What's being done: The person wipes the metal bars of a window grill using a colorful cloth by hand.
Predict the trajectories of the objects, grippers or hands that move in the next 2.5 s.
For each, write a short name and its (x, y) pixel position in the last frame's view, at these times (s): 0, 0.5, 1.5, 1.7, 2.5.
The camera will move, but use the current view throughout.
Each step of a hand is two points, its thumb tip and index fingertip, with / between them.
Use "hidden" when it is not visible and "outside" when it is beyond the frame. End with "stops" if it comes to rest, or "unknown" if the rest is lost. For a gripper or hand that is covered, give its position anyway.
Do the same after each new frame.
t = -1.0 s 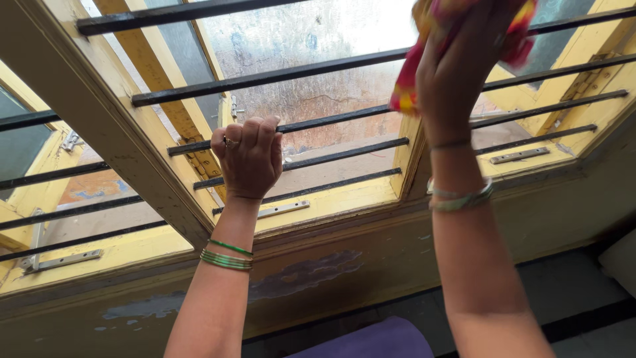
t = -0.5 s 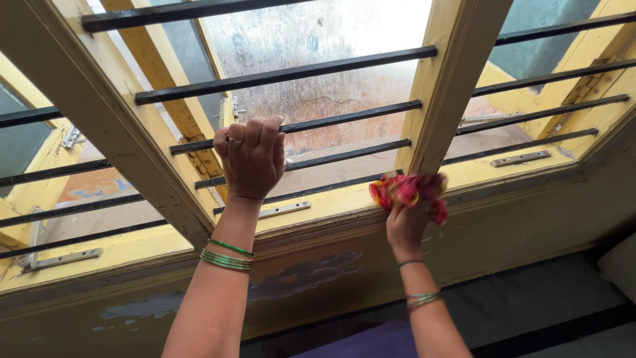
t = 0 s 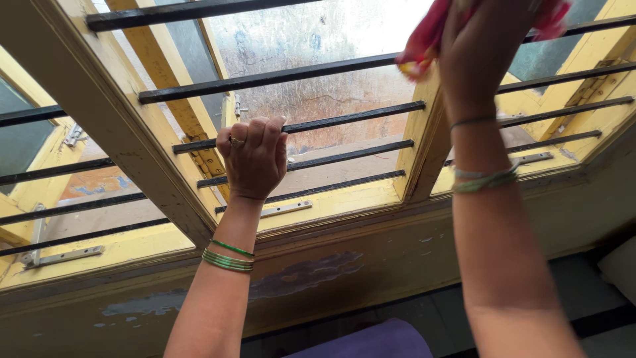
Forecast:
red and yellow cloth: (472, 25) (422, 178) (491, 133) (523, 98) (464, 102)
right hand: (446, 18)/outside (399, 176)/(427, 151) (471, 142)/(529, 124) (486, 101)/(566, 103) (431, 114)/(478, 92)

